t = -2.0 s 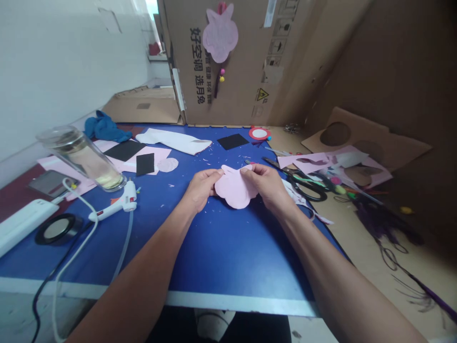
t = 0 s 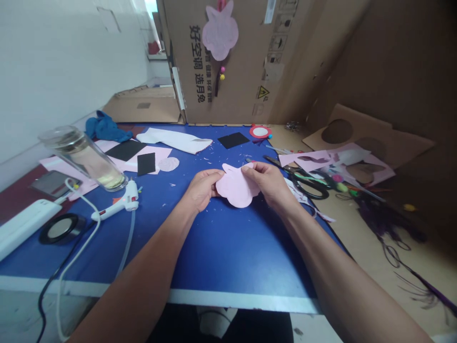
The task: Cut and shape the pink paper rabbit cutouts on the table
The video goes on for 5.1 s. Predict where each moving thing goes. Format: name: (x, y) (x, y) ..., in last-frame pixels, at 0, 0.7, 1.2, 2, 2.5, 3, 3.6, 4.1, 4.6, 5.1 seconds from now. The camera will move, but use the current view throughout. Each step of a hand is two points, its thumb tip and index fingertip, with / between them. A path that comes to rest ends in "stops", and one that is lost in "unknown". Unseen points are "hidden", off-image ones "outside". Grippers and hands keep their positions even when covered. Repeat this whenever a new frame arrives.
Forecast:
large pink rabbit cutout: (237, 186) (239, 184) (239, 185) (229, 180) (223, 173) stops
hollow pink rabbit outline: (237, 186) (239, 184) (239, 185) (229, 180) (223, 173) stops
left hand: (227, 172)/(227, 176) (227, 176)/(227, 180) (230, 175)/(228, 178) (222, 168)/(215, 176) (214, 163)/(208, 171) (214, 163)/(207, 171) (214, 162)/(207, 171) (215, 164)/(208, 172) stops
right hand: (242, 169)/(244, 173) (243, 167)/(246, 171) (243, 168)/(245, 173) (245, 159)/(242, 175) (237, 169)/(239, 178) (241, 163)/(241, 176) (288, 155)/(286, 154) (264, 171)/(270, 162) (266, 171)/(267, 159) (262, 169)/(263, 158)

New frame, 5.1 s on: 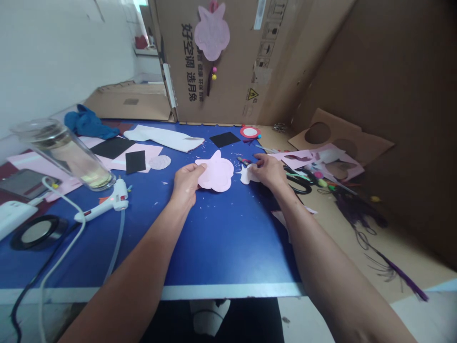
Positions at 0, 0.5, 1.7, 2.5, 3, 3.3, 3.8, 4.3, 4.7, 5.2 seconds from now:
large pink rabbit cutout: (216, 172) (215, 173) (220, 178) (221, 177) (221, 177) (222, 178) (222, 179) (225, 183) stops
small pale pink rabbit cutout: (248, 174) (250, 164) (219, 177) (221, 175) (220, 175) (221, 176) (222, 177) (224, 181) stops
hollow pink rabbit outline: (216, 172) (215, 173) (220, 179) (221, 178) (221, 178) (222, 179) (222, 180) (225, 184) stops
left hand: (209, 162)/(203, 172) (209, 162)/(203, 171) (215, 171)/(209, 176) (215, 167)/(210, 173) (215, 168)/(212, 171) (215, 167)/(211, 172) (214, 169)/(210, 173) (219, 172)/(214, 178) stops
right hand: (253, 167)/(253, 157) (255, 152)/(255, 146) (228, 168)/(229, 168) (231, 166)/(235, 168) (227, 169)/(237, 159) (227, 171)/(234, 158) stops

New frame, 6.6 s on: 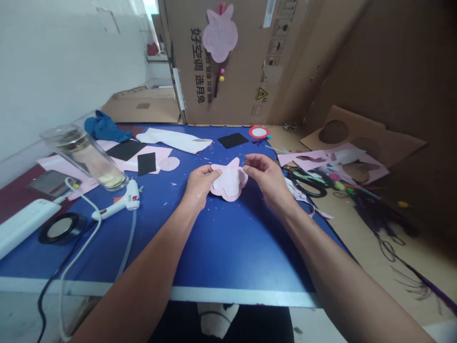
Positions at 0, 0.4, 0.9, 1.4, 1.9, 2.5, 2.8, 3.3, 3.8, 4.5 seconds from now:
left hand: (223, 171)/(221, 172) (222, 169)/(219, 169) (224, 170)/(221, 169) (224, 170)/(221, 170) (227, 172)/(224, 173) (231, 175)/(228, 173) (232, 176)/(229, 174) (227, 171)/(227, 174) (227, 170)/(226, 174) (229, 175)/(230, 174)
right hand: (243, 168)/(246, 158) (240, 173)/(243, 171) (238, 173)/(243, 178) (238, 174)/(244, 177) (237, 174)/(238, 171) (237, 174)/(241, 178) stops

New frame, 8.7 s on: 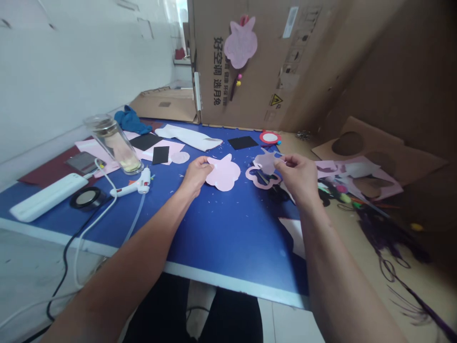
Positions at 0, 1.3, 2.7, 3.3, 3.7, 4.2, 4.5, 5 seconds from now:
large pink rabbit cutout: (223, 173) (225, 180) (228, 180) (229, 178) (233, 178) stops
small pale pink rabbit cutout: (266, 162) (237, 166) (229, 179) (230, 177) (234, 177) stops
left hand: (216, 167)/(215, 163) (221, 169)/(221, 169) (230, 172)/(227, 166) (227, 170)/(224, 164) (230, 173)/(227, 166) (232, 174)/(232, 169) stops
right hand: (276, 161)/(276, 165) (247, 163)/(253, 165) (237, 175)/(241, 177) (249, 164)/(252, 161) (238, 175)/(244, 176) (241, 173)/(245, 172) (241, 173)/(245, 171) (258, 162)/(258, 163)

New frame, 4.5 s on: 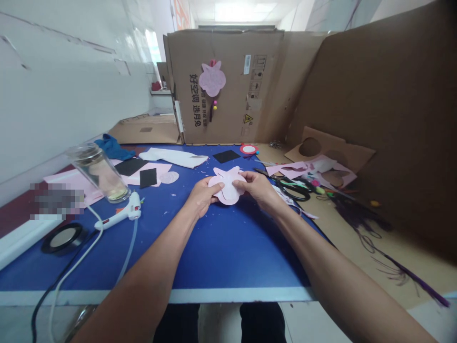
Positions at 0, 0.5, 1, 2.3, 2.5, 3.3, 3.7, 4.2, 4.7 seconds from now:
large pink rabbit cutout: (227, 187) (225, 186) (215, 180) (207, 176) stops
small pale pink rabbit cutout: (227, 186) (226, 185) (216, 180) (207, 176) stops
hollow pink rabbit outline: (248, 183) (248, 183) (244, 182) (227, 197) (226, 198) (227, 212) (223, 213) (225, 214) (201, 207)
left hand: (226, 184)/(224, 180) (224, 185)/(222, 181) (213, 180)/(210, 176) (203, 178)/(200, 173) stops
right hand: (233, 182)/(235, 180) (246, 170)/(246, 172) (242, 186)/(241, 184) (232, 205)/(230, 199) (232, 206)/(230, 205) (224, 201)/(219, 194) (221, 204)/(215, 203) (227, 198)/(221, 195) (227, 195)/(230, 196)

